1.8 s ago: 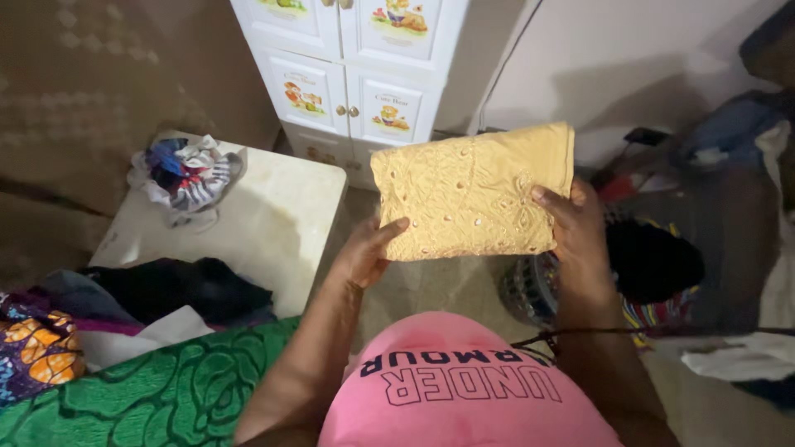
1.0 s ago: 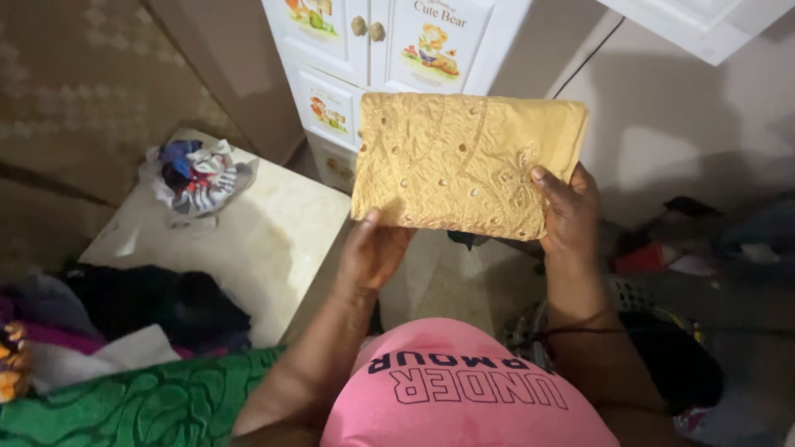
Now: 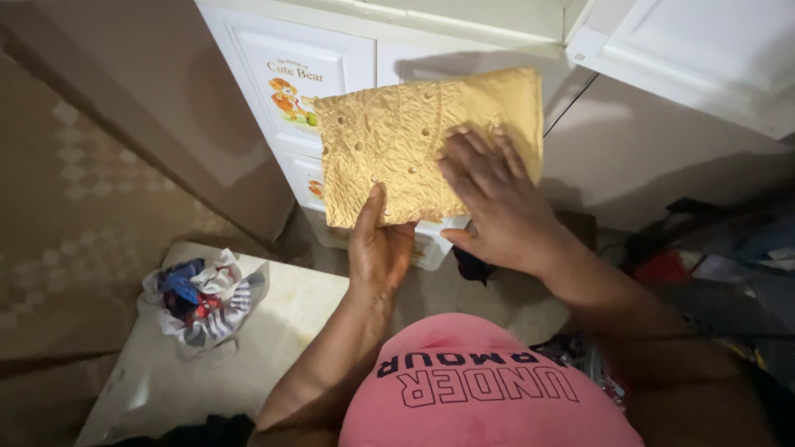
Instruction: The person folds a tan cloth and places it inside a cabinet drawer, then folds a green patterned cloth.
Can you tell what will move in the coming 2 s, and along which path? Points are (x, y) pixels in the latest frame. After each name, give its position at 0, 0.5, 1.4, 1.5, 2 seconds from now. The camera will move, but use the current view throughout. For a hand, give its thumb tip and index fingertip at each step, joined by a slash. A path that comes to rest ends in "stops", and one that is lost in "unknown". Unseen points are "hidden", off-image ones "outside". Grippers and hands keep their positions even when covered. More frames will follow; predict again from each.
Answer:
tan embroidered cloth: (427, 147) (415, 131) (460, 95) (459, 91) (459, 97)
left hand: (374, 190)/(384, 166) (372, 169)/(390, 145) (439, 179)/(416, 90) (440, 146)/(466, 69) (437, 117)/(458, 68)
right hand: (444, 233)/(439, 156) (455, 184)/(426, 131) (500, 124)/(478, 87) (497, 138)/(478, 92) (500, 140)/(483, 81)

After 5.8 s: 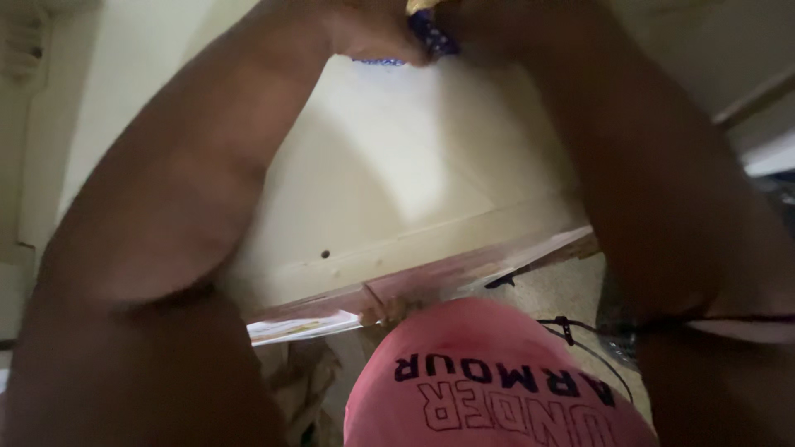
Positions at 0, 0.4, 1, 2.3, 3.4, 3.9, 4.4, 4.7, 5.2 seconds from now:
tan embroidered cloth: (420, 5) outside outside outside hidden hidden hidden hidden hidden
left hand: (420, 58)/(409, 36) (445, 18)/outside (567, 128)/outside (509, 111)/(497, 74) (501, 198)/(494, 167) (470, 226)/(462, 195) (398, 265)/(397, 236) (388, 287)/(392, 260) (448, 282)/(451, 256)

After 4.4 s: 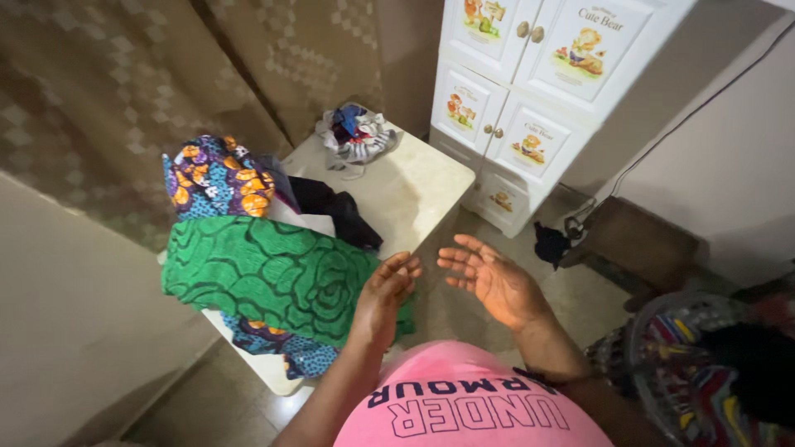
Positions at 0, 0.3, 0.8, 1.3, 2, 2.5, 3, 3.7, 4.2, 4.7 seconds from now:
left hand: (405, 273)/(409, 256) (392, 287)/(398, 272) (435, 297)/(441, 283) (446, 327)/(453, 318) (378, 340)/(385, 346) (330, 326)/(337, 327) (302, 331)/(309, 321) (285, 324)/(292, 314) (243, 317)/(241, 302) (204, 285)/(195, 262)
right hand: (492, 254)/(458, 239) (469, 274)/(440, 258) (522, 303)/(488, 282) (539, 335)/(504, 313) (467, 327)/(434, 309) (407, 323)/(381, 306) (370, 323)/(347, 307) (341, 305)/(320, 293) (315, 294)/(298, 283) (260, 269)/(258, 255)

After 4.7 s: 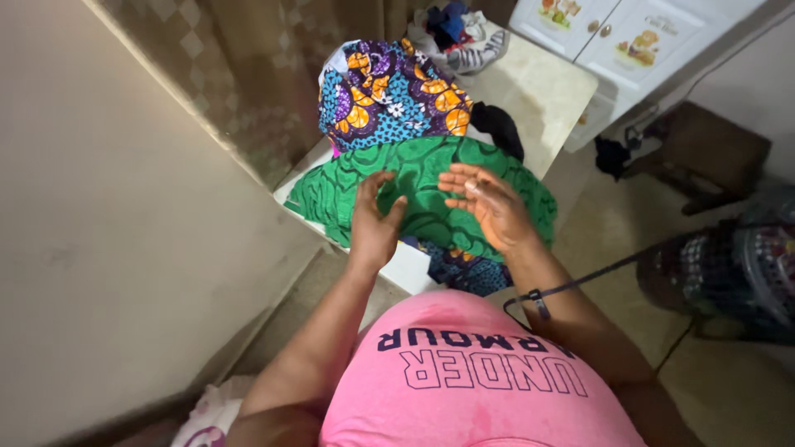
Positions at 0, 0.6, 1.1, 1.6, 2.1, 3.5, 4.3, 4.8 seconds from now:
green patterned cloth: (422, 196) (422, 196) (451, 199) (449, 202) (465, 194) (632, 173) (690, 208) (730, 199)
left hand: (403, 201)/(389, 176) (421, 188)/(406, 156) (433, 177)/(429, 176) (439, 192)/(431, 175) (370, 186)/(350, 180) (704, 201)/(728, 167) (770, 213)/(770, 189) (741, 174)/(756, 159)
right hand: (472, 181)/(452, 168) (462, 186)/(468, 153) (453, 192)/(452, 154) (461, 180)/(461, 169) (572, 162)/(576, 154) (760, 200)/(747, 176) outside outside

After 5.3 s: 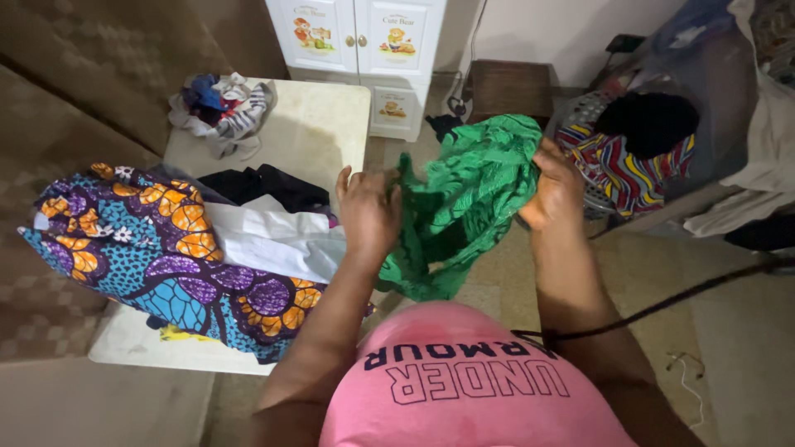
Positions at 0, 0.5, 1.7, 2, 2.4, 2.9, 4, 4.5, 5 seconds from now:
green patterned cloth: (457, 205) (445, 189) (426, 228) (423, 233) (411, 240) (401, 240) (412, 229) (413, 231) (418, 226)
left hand: (398, 189)/(397, 176) (367, 191)/(363, 179) (424, 189)/(430, 187) (419, 191)/(425, 191) (409, 194)/(414, 192) (409, 195)/(415, 194) (404, 196)/(402, 209) (370, 186)/(376, 189) (348, 182)/(353, 181)
right hand: (535, 152)/(518, 131) (537, 134)/(518, 116) (445, 192)/(441, 190) (441, 193)/(439, 192) (435, 195)/(429, 190) (416, 207)/(414, 187) (455, 174)/(454, 170) (485, 164)/(489, 159) (505, 161)/(511, 159)

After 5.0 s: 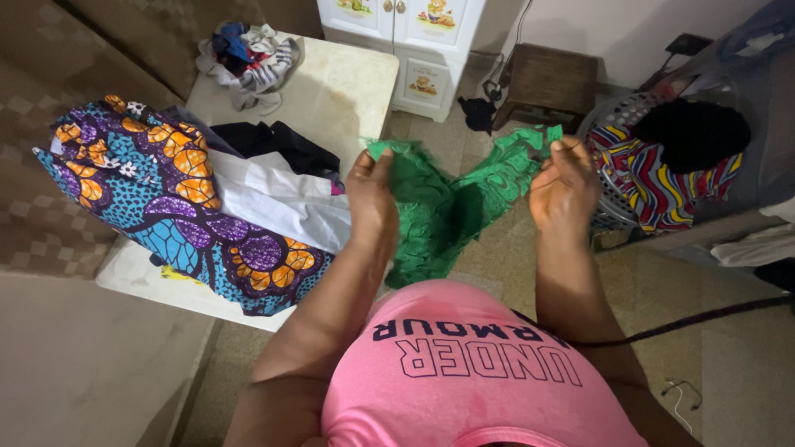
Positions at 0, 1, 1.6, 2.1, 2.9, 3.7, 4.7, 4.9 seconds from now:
green patterned cloth: (453, 205) (449, 218) (449, 225) (449, 226) (450, 222) (450, 229) (414, 223) (412, 220)
left hand: (388, 151)/(393, 150) (446, 174)/(456, 172) (443, 178)/(455, 179) (443, 180)/(455, 179) (443, 180)/(454, 183) (455, 187)/(459, 191) (409, 151)/(413, 157) (403, 147)/(411, 151)
right hand: (555, 148)/(562, 147) (463, 174)/(462, 168) (455, 183)/(453, 170) (453, 183)/(450, 156) (465, 175)/(465, 168) (456, 178)/(460, 177) (446, 204)/(452, 194) (431, 215)/(434, 204)

